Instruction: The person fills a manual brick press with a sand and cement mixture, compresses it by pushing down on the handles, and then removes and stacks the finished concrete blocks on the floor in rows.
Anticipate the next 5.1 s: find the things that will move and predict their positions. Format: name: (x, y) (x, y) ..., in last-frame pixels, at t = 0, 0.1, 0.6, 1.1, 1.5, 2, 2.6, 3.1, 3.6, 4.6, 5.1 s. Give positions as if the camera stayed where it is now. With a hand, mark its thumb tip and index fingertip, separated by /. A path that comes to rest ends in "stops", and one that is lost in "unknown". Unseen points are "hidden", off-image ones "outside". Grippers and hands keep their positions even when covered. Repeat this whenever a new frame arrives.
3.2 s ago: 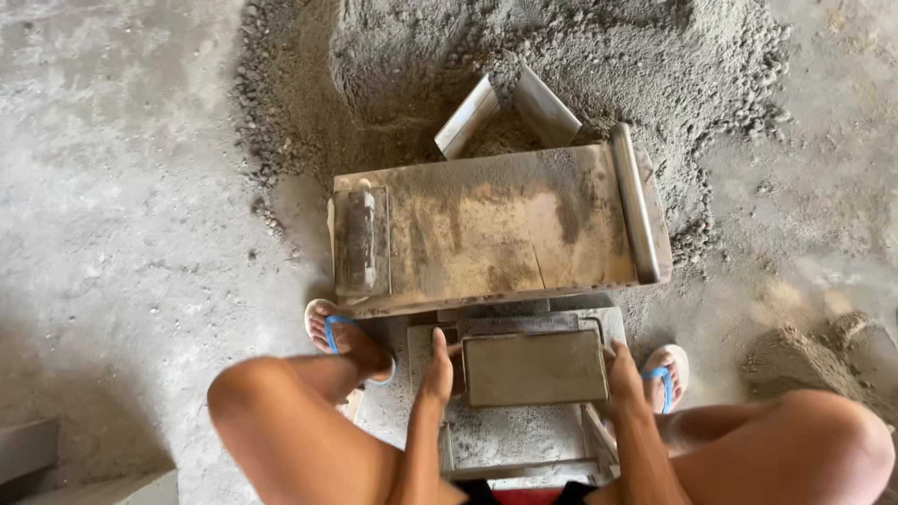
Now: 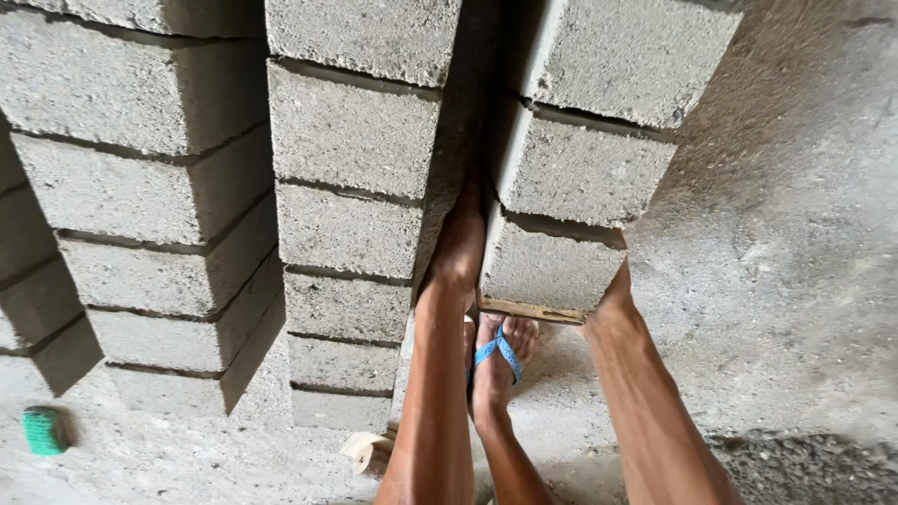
black rectangular base plate: (533, 311) (532, 306) (542, 300) (549, 293) outside hidden hidden outside outside outside outside
left hand: (476, 181)/(482, 191) (470, 178)/(478, 170) (460, 160)/(475, 181) (451, 263)/(450, 251) outside unknown
right hand: (586, 491)/(580, 467) (599, 460)/(591, 438) (559, 282)/(548, 275) (545, 229)/(532, 227) outside unknown

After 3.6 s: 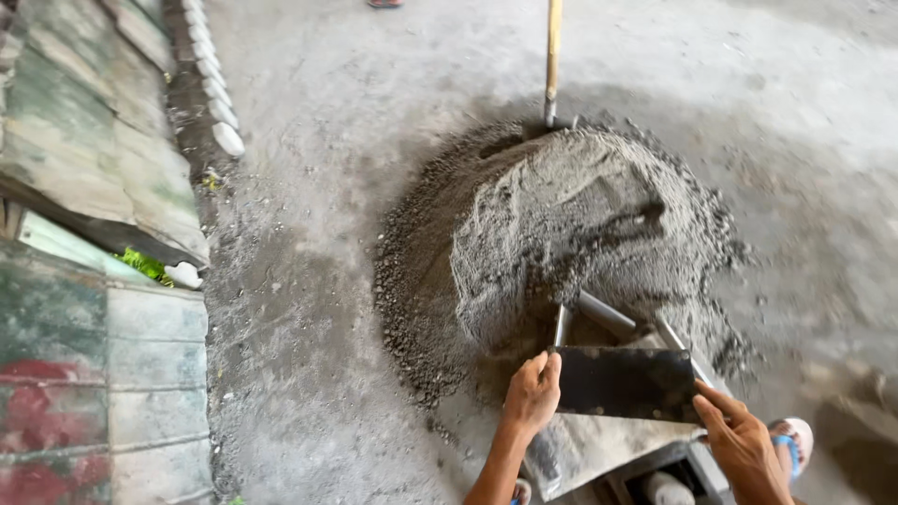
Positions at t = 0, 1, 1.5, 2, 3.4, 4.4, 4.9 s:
black rectangular base plate: (624, 383) (627, 404) (617, 398) stops
metal brick mold with handles: (666, 481) (666, 481) (666, 481) (666, 481) (621, 398) (649, 383) (649, 383)
light metal scraper plate: (561, 325) (561, 325) (561, 325) (561, 325) (561, 325) (561, 325) (578, 318)
gray metal scraper plate: (606, 314) (606, 314) (606, 314) (606, 314) (606, 314) (606, 314) (626, 285)
left hand: (556, 356)/(546, 354) (607, 412)/(586, 414) (595, 408)/(577, 408) (602, 431)/(597, 428) (541, 406)/(549, 415) (534, 358)/(528, 357) (572, 322)/(565, 322)
right hand: (702, 401)/(696, 382) (671, 402)/(669, 399) (652, 390)/(651, 387) (694, 408)/(694, 410) (683, 358)/(674, 363) (643, 328)/(642, 326) (639, 287)/(640, 284)

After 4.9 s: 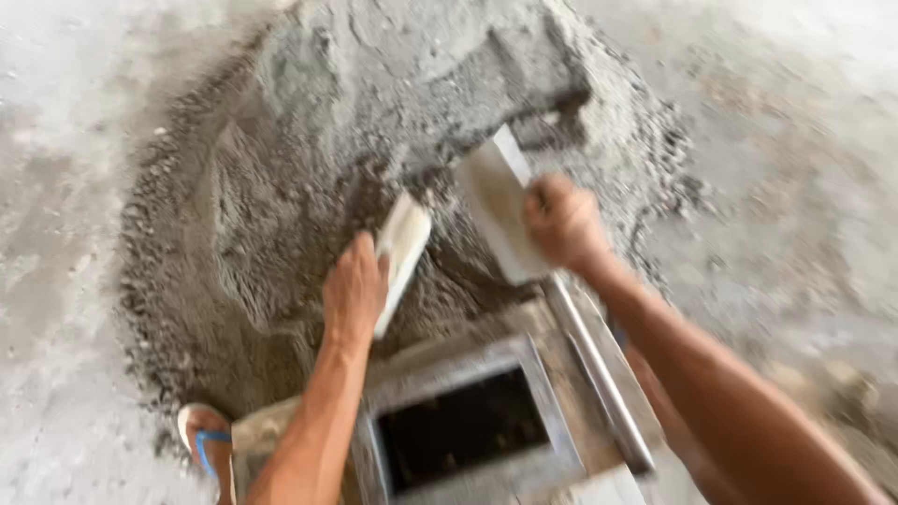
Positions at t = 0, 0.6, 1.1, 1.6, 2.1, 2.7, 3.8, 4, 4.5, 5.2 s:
light metal scraper plate: (401, 260) (735, 266) (629, 220) (576, 182) (682, 283) (669, 232) (673, 235) (657, 210) (662, 127) (606, 152)
gray metal scraper plate: (502, 203) (716, 401) (669, 296) (613, 218) (669, 439) (643, 333) (643, 366) (637, 311) (555, 238) (633, 199)
left hand: (389, 266)/(381, 267) (701, 268)/(702, 267) (605, 226)/(601, 228) (561, 209)/(554, 205) (651, 287)/(651, 285) (636, 238)/(643, 241) (636, 233)/(645, 237) (622, 213)/(630, 218) (628, 145)/(637, 137) (580, 176)/(582, 168)
right hand: (524, 208)/(528, 202) (743, 390)/(754, 397) (660, 310)/(657, 307) (596, 239)/(588, 239) (689, 432)/(691, 434) (636, 336)/(643, 346) (657, 359)/(648, 363) (621, 316)/(623, 321) (570, 209)/(569, 207) (620, 217)/(617, 230)

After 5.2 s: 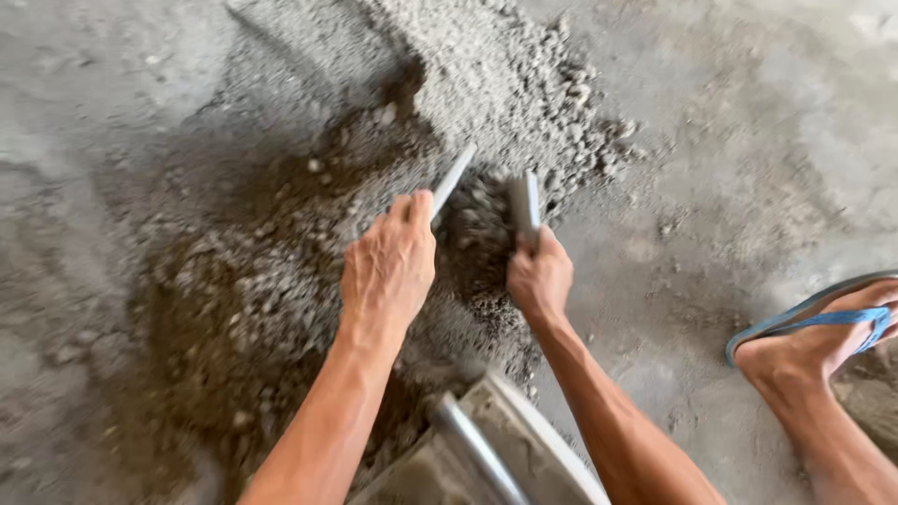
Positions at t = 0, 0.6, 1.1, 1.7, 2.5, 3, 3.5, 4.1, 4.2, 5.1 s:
light metal scraper plate: (450, 182) (529, 238) (136, 325) (92, 421) (220, 469) (190, 465) outside outside outside outside
gray metal scraper plate: (525, 208) (589, 373) (407, 268) (288, 227) (340, 339) (352, 323) (275, 438) outside outside outside
left hand: (422, 234)/(423, 217) (482, 273)/(493, 270) (126, 391)/(127, 372) (96, 473)/(90, 453) (218, 481)/(240, 489) (200, 500)/(224, 491) outside outside outside outside
right hand: (514, 242)/(518, 257) (605, 368)/(610, 365) (410, 278)/(423, 279) (315, 254)/(332, 253) (335, 361)/(365, 368) (355, 350)/(379, 344) (304, 490)/outside outside outside (317, 495)/(320, 489)

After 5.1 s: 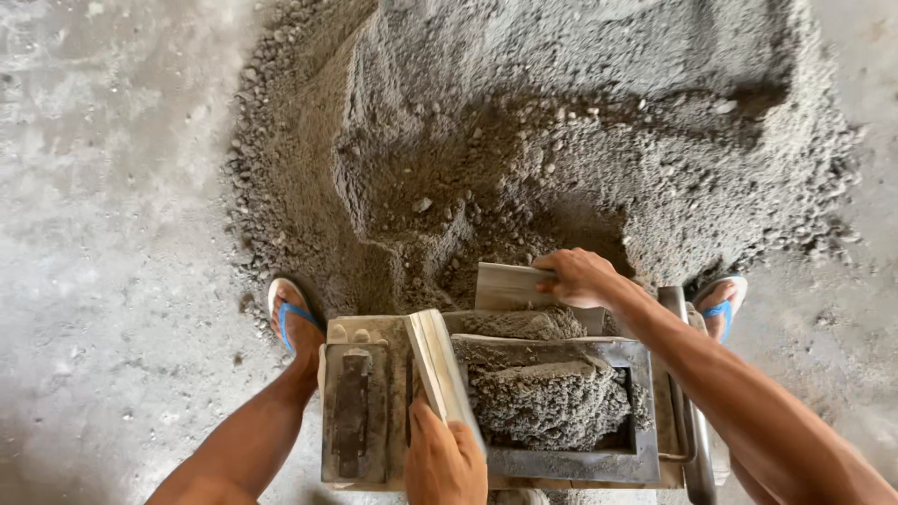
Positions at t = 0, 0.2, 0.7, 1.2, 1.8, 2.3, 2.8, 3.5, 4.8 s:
light metal scraper plate: (442, 372) (434, 343) (479, 302) (517, 352) (552, 367) (505, 370) (551, 383) (448, 225) (492, 227)
gray metal scraper plate: (519, 288) (512, 290) (534, 344) (603, 350) (579, 427) (598, 360) (532, 424) (632, 209) (580, 216)
left hand: (447, 422)/(429, 404) (444, 377)/(415, 360) (487, 380)/(466, 341) (510, 450)/(500, 395) (494, 404)/(538, 378) (521, 466)/(498, 416) (481, 405)/(533, 381) (440, 242)/(431, 231) (186, 452)/(173, 413)
right hand: (548, 288)/(547, 288) (545, 290)/(547, 294) (596, 369)/(559, 353) (650, 446)/(631, 388) (639, 445)/(621, 434) (645, 440)/(625, 383) (610, 432)/(592, 435) (636, 223)/(653, 229) (272, 425)/(241, 397)

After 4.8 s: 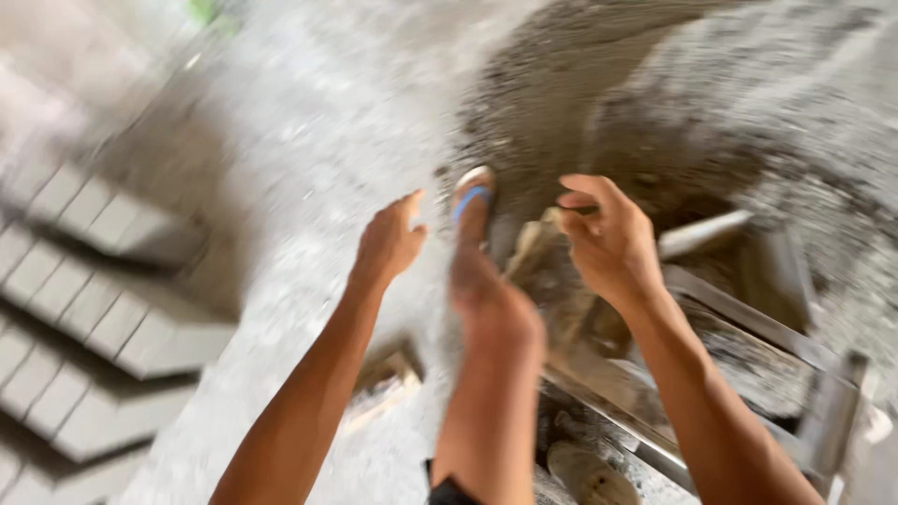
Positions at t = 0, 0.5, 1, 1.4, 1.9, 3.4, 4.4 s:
wooden tamper with handle: (380, 386) (369, 392) (461, 184) (849, 342) (806, 354) (764, 341) (823, 356)
steel pipe: (835, 421) (819, 430) (807, 438) (798, 443) (855, 453) (855, 396) (833, 496)
left hand: (421, 223)/(424, 193) (404, 408)/(391, 375) (448, 207)/(436, 164) (872, 395)/(819, 329) (797, 414)/(788, 350) (663, 360)/(699, 293) (766, 392)/(779, 326)
right hand: (582, 218)/(575, 186) (372, 373)/(368, 357) (799, 273)/(805, 253) (821, 413)/(828, 420) (893, 441)/(882, 443) (849, 371)/(822, 407) (884, 426)/(832, 462)

